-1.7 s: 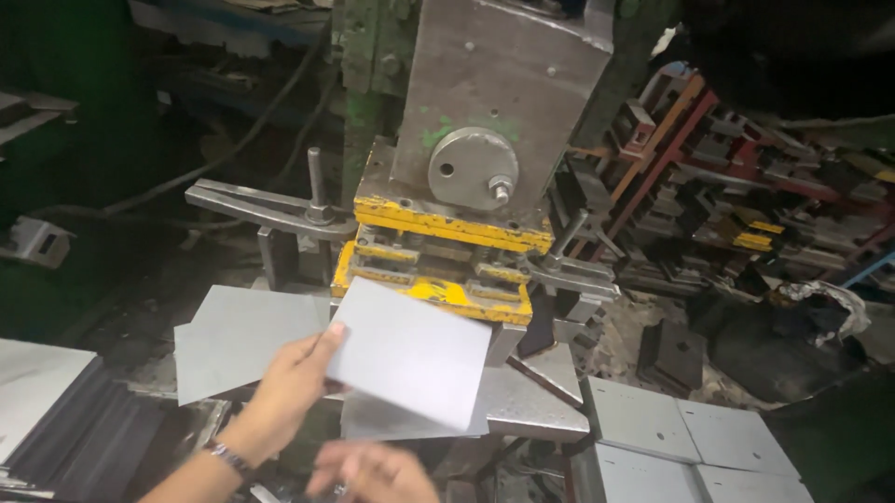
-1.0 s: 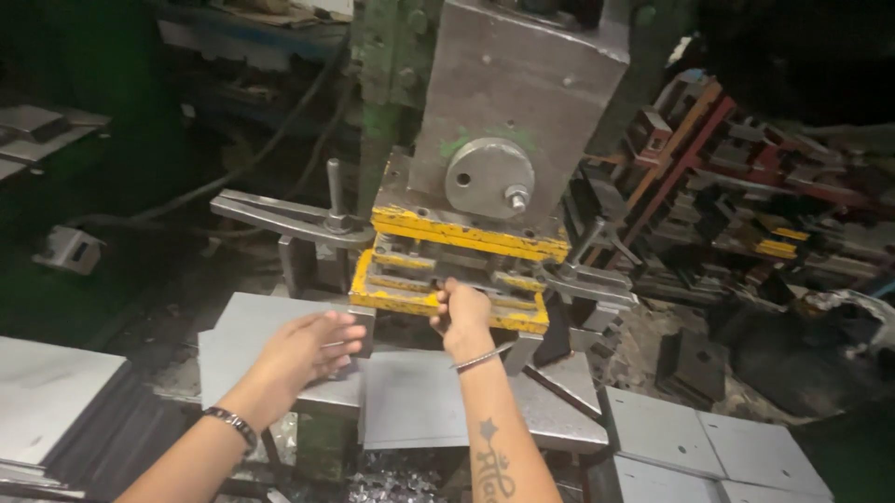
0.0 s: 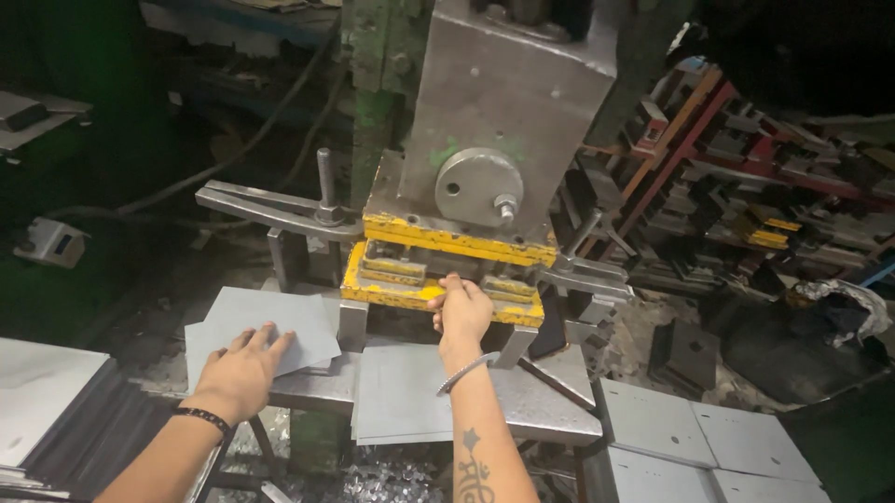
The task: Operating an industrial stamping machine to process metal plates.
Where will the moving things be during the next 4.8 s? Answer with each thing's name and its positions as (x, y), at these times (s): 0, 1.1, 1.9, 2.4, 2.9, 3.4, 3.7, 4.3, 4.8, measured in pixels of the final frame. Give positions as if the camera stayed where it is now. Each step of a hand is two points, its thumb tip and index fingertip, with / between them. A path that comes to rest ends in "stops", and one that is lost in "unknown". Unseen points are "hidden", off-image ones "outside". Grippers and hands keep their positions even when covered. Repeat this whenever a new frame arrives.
grey metal plate: (445, 278) (428, 396) stops
grey metal plate: (266, 335) (264, 343) (442, 303) (444, 285) stops
left hand: (249, 387)/(288, 332) (193, 367)/(194, 379) (364, 299)/(376, 298) (291, 320)/(302, 315) (258, 302)/(263, 303) (252, 351)/(202, 325) stops
right hand: (452, 274)/(441, 284) (441, 440)/(433, 472) (434, 320)/(423, 328) (439, 284)/(430, 288) (446, 278)/(438, 285) (447, 273)/(432, 287) (448, 274)/(433, 287) (448, 275)/(433, 287) (448, 281)/(435, 288)

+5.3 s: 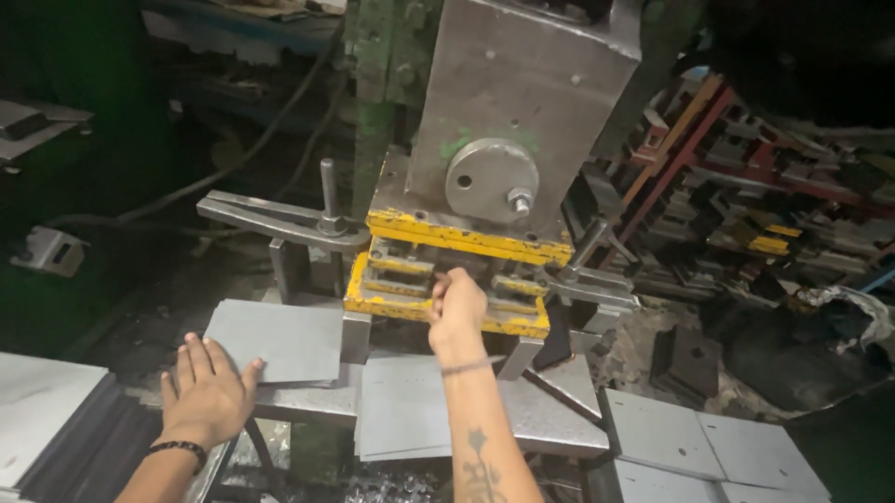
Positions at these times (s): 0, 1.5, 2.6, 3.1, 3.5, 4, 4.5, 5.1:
grey metal plate: (445, 286) (429, 402) (424, 412) (424, 412) (424, 412) (424, 412) hidden hidden
grey metal plate: (275, 341) (306, 348) (448, 296) (449, 291) (450, 289) (448, 294) (432, 389) (433, 405)
left hand: (255, 364)/(204, 340) (235, 391)/(235, 380) (260, 325)/(258, 321) (280, 374)/(253, 336) (279, 374)/(253, 335) (278, 376)/(251, 337) (278, 355)/(257, 340) (220, 377)/(197, 375)
right hand: (450, 276)/(445, 279) (398, 454)/(385, 461) (454, 287)/(447, 294) (458, 286)/(447, 295) (456, 285)/(447, 293) (457, 280)/(454, 283) (441, 427)/(432, 441) (414, 460)/(401, 483)

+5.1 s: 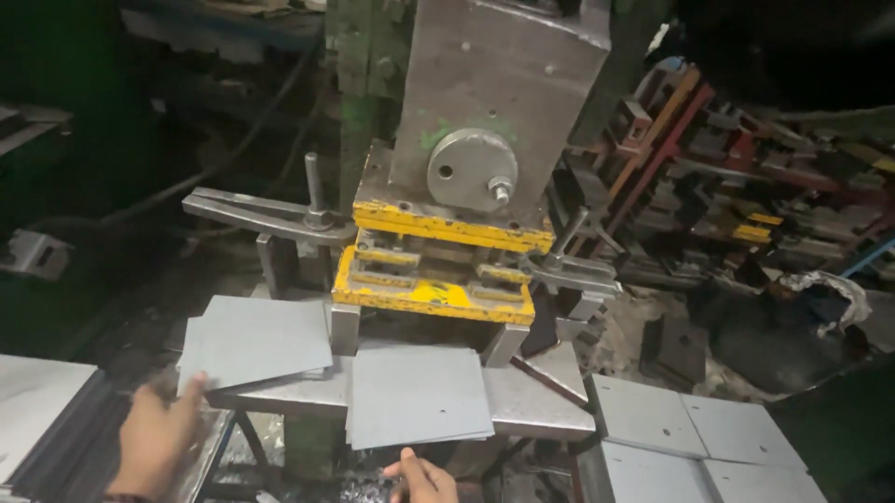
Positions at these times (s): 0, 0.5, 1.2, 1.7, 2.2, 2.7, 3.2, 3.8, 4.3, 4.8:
grey metal plate: (259, 347) (243, 348) (220, 363) (215, 365) (225, 356) (235, 360) (225, 367) (406, 333) (431, 284) (428, 288)
left hand: (203, 379)/(179, 378) (168, 381)/(176, 399) (129, 390)/(141, 416) (127, 405)/(123, 418) (124, 390)/(132, 404) (188, 378)/(130, 392) (140, 404)/(140, 426) (307, 345)/(323, 350) (323, 325)/(341, 323) (281, 381)/(263, 346)
right hand: (404, 454)/(392, 477) (400, 466)/(388, 484) (398, 470)/(389, 486) (398, 475)/(389, 491) (396, 474)/(386, 490) (399, 479)/(389, 493) (402, 479)/(393, 490) (403, 411)/(397, 388) (426, 288)/(426, 290) (432, 281)/(428, 287)

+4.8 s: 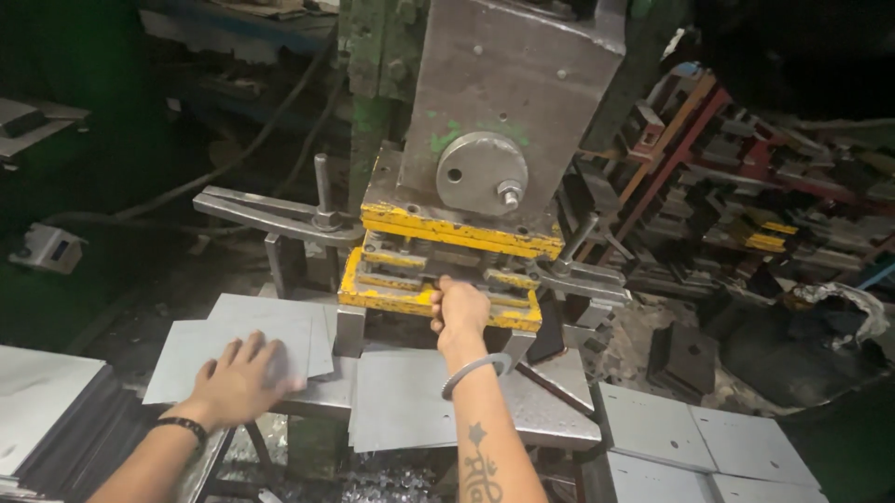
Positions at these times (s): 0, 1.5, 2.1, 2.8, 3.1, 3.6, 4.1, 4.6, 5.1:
grey metal plate: (441, 284) (445, 279) (430, 391) (406, 395) stops
grey metal plate: (227, 358) (227, 358) (241, 346) (234, 365) (243, 324) (415, 360) (431, 286) (434, 274) (437, 270)
grey metal plate: (273, 310) (273, 310) (273, 310) (278, 311) (269, 319) (251, 334) stops
left hand: (293, 372)/(276, 338) (286, 401)/(280, 337) (244, 393)/(255, 336) (245, 392)/(271, 352) (238, 347)/(257, 314) (309, 412)/(326, 338) (273, 411)/(270, 337) stops
right hand: (444, 277)/(440, 284) (449, 271)/(446, 276) (434, 433)/(426, 456) (375, 435)/(364, 456) (370, 431)/(358, 445) (449, 382)/(437, 377) (448, 299)/(441, 299) (447, 273)/(443, 277) (452, 275)/(446, 283)

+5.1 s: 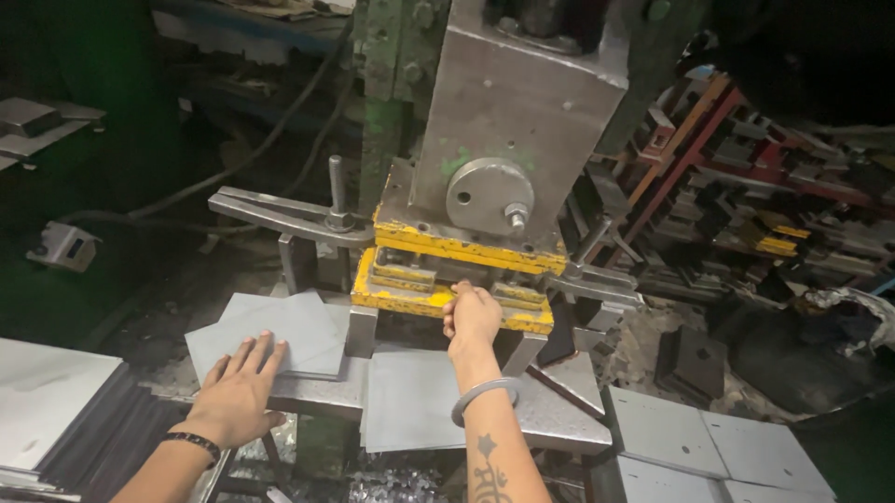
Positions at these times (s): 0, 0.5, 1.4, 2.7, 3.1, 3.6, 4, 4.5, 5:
grey metal plate: (453, 284) (450, 286) (435, 408) stops
grey metal plate: (263, 338) (263, 338) (263, 338) (277, 303) (379, 358) (445, 302) (450, 289) stops
left hand: (278, 423)/(277, 344) (276, 435)/(278, 345) (274, 459)/(276, 399) (238, 333)/(246, 310) (321, 394)/(349, 358) (295, 401)/(294, 340) (297, 424)/(293, 345) stops
right hand: (461, 283)/(454, 291) (453, 261)/(459, 263) (428, 452)/(416, 475) (377, 469)/(364, 471) (383, 389)/(363, 381) (465, 318)/(457, 320) (455, 285)/(447, 291) stops

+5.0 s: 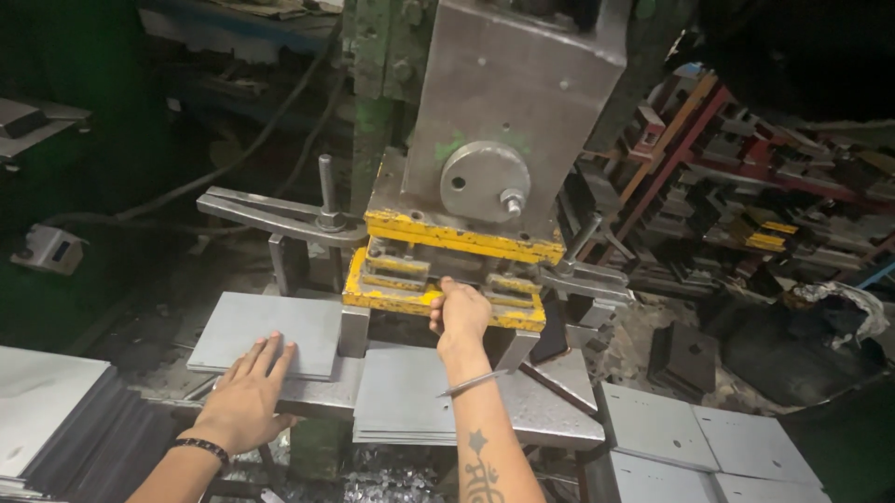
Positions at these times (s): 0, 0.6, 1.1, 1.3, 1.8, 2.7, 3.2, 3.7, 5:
grey metal plate: (445, 281) (445, 285) (445, 303) (430, 389) (419, 394) stops
grey metal plate: (267, 334) (267, 334) (267, 334) (270, 341) (286, 313) (447, 311) (439, 286) stops
left hand: (291, 422)/(287, 344) (291, 423)/(286, 344) (288, 418)/(288, 343) (285, 411)/(294, 343) (266, 344)/(273, 322) (292, 403)/(291, 344) (291, 422)/(290, 347) (291, 422)/(290, 348) (275, 423)/(288, 347)
right hand: (446, 279)/(442, 287) (446, 269)/(448, 277) (450, 327)/(453, 339) (443, 429)/(434, 440) (400, 440)/(385, 456) (495, 333)/(487, 337) (448, 285)/(438, 290) (452, 281)/(448, 285) (452, 283)/(446, 289)

